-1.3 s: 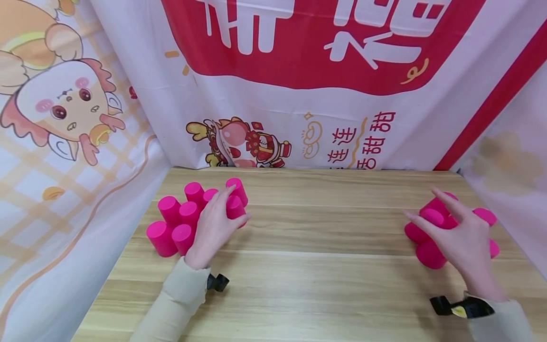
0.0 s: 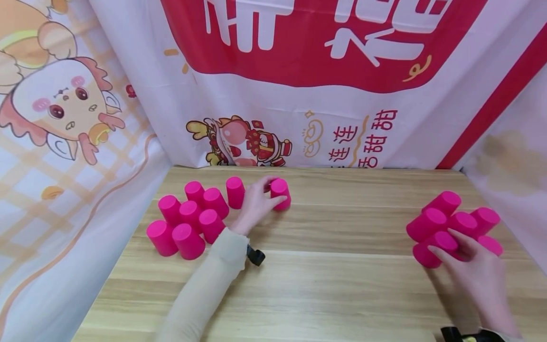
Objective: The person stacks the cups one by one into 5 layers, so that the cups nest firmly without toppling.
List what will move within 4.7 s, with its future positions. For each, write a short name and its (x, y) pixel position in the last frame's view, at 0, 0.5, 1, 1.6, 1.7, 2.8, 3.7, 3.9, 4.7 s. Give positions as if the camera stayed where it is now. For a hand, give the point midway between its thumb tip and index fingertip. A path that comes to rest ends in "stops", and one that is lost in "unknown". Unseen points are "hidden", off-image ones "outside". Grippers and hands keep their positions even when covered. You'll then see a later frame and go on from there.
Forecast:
pink plastic cup: (280, 194) (300, 191) stops
pink plastic cup: (434, 250) (433, 249) (426, 243) (359, 199) (349, 196) (325, 194) stops
pink plastic cup: (236, 192) (236, 192) (236, 192) (236, 192) (236, 192) (236, 192) (239, 192) (244, 193) (267, 179)
left hand: (278, 186) (298, 183) (299, 185) (299, 185) (299, 184) (286, 176) (239, 178) (240, 180) (261, 170)
right hand: (435, 237) (434, 239) (428, 233) (359, 192) (349, 189) (326, 184) (407, 197) (417, 202) (422, 211)

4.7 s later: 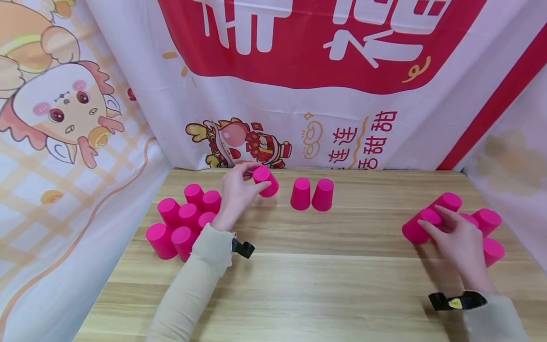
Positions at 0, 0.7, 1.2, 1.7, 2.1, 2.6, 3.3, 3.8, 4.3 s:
pink plastic cup: (266, 181) (332, 161) (343, 184) (342, 194) stops
pink plastic cup: (421, 226) (422, 225) (421, 225) (420, 225) (420, 225) (404, 212) (374, 195) (366, 194) (363, 195)
left hand: (261, 172) (326, 155) (340, 177) (341, 186) (343, 186) (332, 179) (266, 189) (218, 210) (214, 214)
right hand: (422, 213) (421, 214) (421, 214) (421, 214) (422, 213) (406, 199) (371, 183) (362, 184) (361, 185)

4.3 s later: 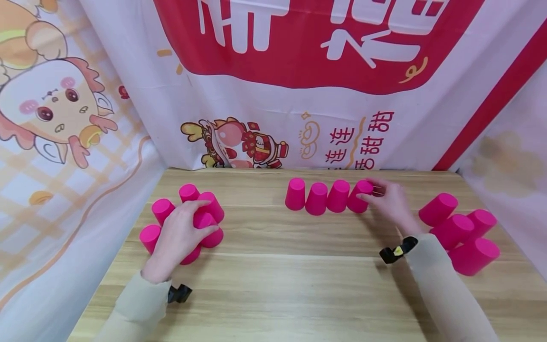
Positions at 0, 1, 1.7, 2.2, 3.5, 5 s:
pink plastic cup: (453, 231) (445, 232) (393, 203) (381, 196) stops
pink plastic cup: (209, 229) (211, 232) (211, 231) (212, 231) (307, 195) (308, 172)
left hand: (210, 215) (208, 223) (208, 223) (208, 223) (310, 191) (308, 163)
right hand: (358, 185) (445, 213) (394, 192) (379, 187) (389, 180) (436, 194)

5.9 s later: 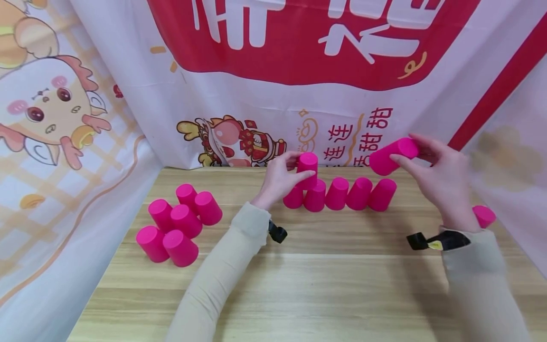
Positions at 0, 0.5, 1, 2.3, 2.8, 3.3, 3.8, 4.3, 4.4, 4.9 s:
pink plastic cup: (393, 157) (346, 168) (335, 172) stops
pink plastic cup: (180, 248) (180, 248) (180, 248) (179, 248) (191, 251) (196, 249) stops
pink plastic cup: (478, 253) (478, 253) (478, 253) (478, 253) (478, 253) (478, 253) (471, 251) (454, 220) (450, 212) (415, 178)
left hand: (304, 162) (298, 161) (265, 177) (183, 231) (189, 237) (195, 237) stops
right hand: (398, 143) (343, 157) (331, 160) (372, 164) unknown

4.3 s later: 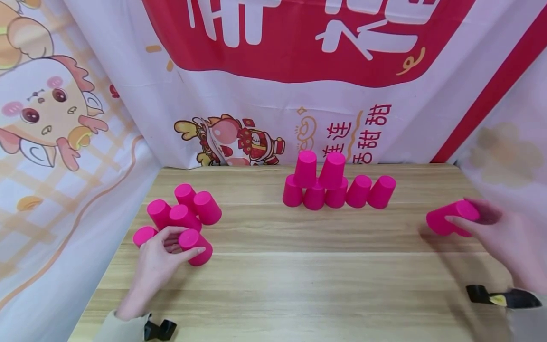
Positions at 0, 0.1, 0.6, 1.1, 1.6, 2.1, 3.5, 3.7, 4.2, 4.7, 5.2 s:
pink plastic cup: (196, 247) (196, 247) (197, 247) (242, 221) (294, 181) (358, 139) (358, 167) stops
pink plastic cup: (451, 218) (447, 210) (412, 176) (395, 169) (388, 168) (383, 169) stops
left hand: (192, 237) (192, 237) (195, 237) (237, 214) (290, 174) (352, 132) (359, 160) (358, 160) (359, 158) (334, 125) (251, 142)
right hand: (448, 209) (444, 200) (414, 166) (393, 158) (386, 156) (380, 157) (380, 156) (380, 156) (380, 156) (418, 155) (460, 186)

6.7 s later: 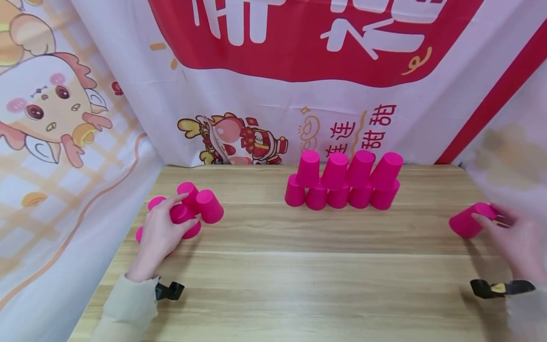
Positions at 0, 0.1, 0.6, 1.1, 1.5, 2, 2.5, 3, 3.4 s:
pink plastic cup: (185, 220) (186, 221) (201, 225) (219, 221) (264, 192) (315, 148) (328, 138) stops
pink plastic cup: (471, 220) (470, 220) (473, 221) (474, 221) (474, 221) (476, 222) (475, 221) (469, 215) (456, 169)
left hand: (188, 207) (187, 209) (197, 219) (216, 216) (261, 189) (310, 144) (324, 133) (321, 135) (321, 137)
right hand: (474, 212) (474, 211) (474, 210) (473, 211) (473, 210) (473, 212) (474, 211) (468, 202) (459, 157)

